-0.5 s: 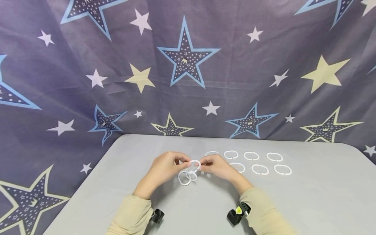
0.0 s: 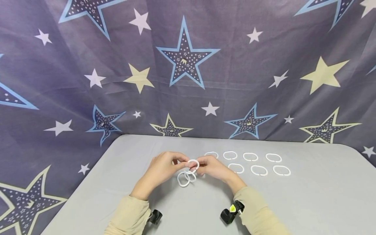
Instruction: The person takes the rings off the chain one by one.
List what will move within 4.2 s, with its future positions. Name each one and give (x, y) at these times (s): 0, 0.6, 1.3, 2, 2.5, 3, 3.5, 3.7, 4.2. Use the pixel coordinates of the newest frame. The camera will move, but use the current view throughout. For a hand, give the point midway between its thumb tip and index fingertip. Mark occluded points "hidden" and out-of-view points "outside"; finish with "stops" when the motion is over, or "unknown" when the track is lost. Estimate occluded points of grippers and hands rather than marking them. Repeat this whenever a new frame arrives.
white plastic ring: (193, 166) (192, 165) (191, 168) (190, 172) (189, 175) (188, 174) (188, 174) (188, 175) (186, 170)
left hand: (187, 163) (185, 162) (185, 165) (184, 173) (183, 176) (182, 176) (181, 176) (182, 176) (181, 171)

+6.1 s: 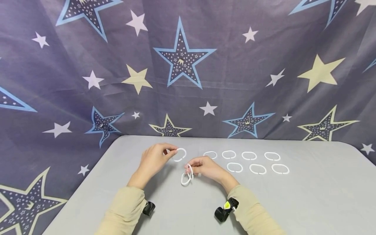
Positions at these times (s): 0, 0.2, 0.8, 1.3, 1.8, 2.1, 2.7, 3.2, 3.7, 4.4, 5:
white plastic ring: (179, 155) (182, 154) (186, 152) (190, 154) stops
left hand: (175, 149) (177, 149) (183, 147) (188, 149) (188, 150) (185, 150) (178, 146) (177, 155) (178, 173) (180, 185) (179, 185)

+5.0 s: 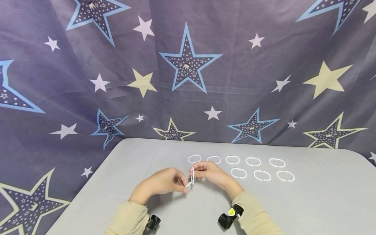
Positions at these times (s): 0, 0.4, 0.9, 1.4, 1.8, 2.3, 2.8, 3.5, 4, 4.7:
white plastic ring: (193, 176) (193, 175) (193, 175) (192, 175) (192, 174) (191, 172) (193, 170) (192, 168) (196, 165) (197, 164)
white plastic ring: (189, 183) (190, 184) (190, 184) (188, 184) (188, 183) (187, 181) (187, 179) (186, 178) stops
left hand: (182, 189) (183, 185) (183, 183) (182, 180) (181, 178) (179, 175) (179, 174) stops
right hand: (187, 173) (188, 173) (188, 173) (187, 173) (187, 171) (189, 169) (190, 167) (191, 167) (193, 163) (196, 160)

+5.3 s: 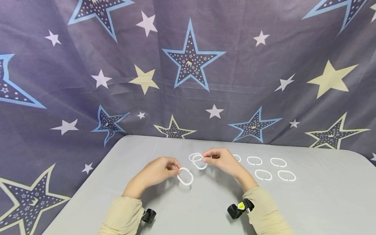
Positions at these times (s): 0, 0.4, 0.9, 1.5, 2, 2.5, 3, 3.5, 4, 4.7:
white plastic ring: (200, 162) (203, 163) (208, 165) (214, 169) (217, 169) stops
white plastic ring: (185, 176) (185, 176) (185, 176) (185, 175) (184, 174) (183, 168) (185, 164) (191, 166) (196, 168) (197, 167)
left hand: (177, 171) (177, 171) (178, 171) (177, 169) (176, 169) (176, 165) (177, 160) (183, 163) (188, 165) (188, 164)
right hand: (198, 158) (201, 157) (205, 159) (210, 163) (212, 163) stops

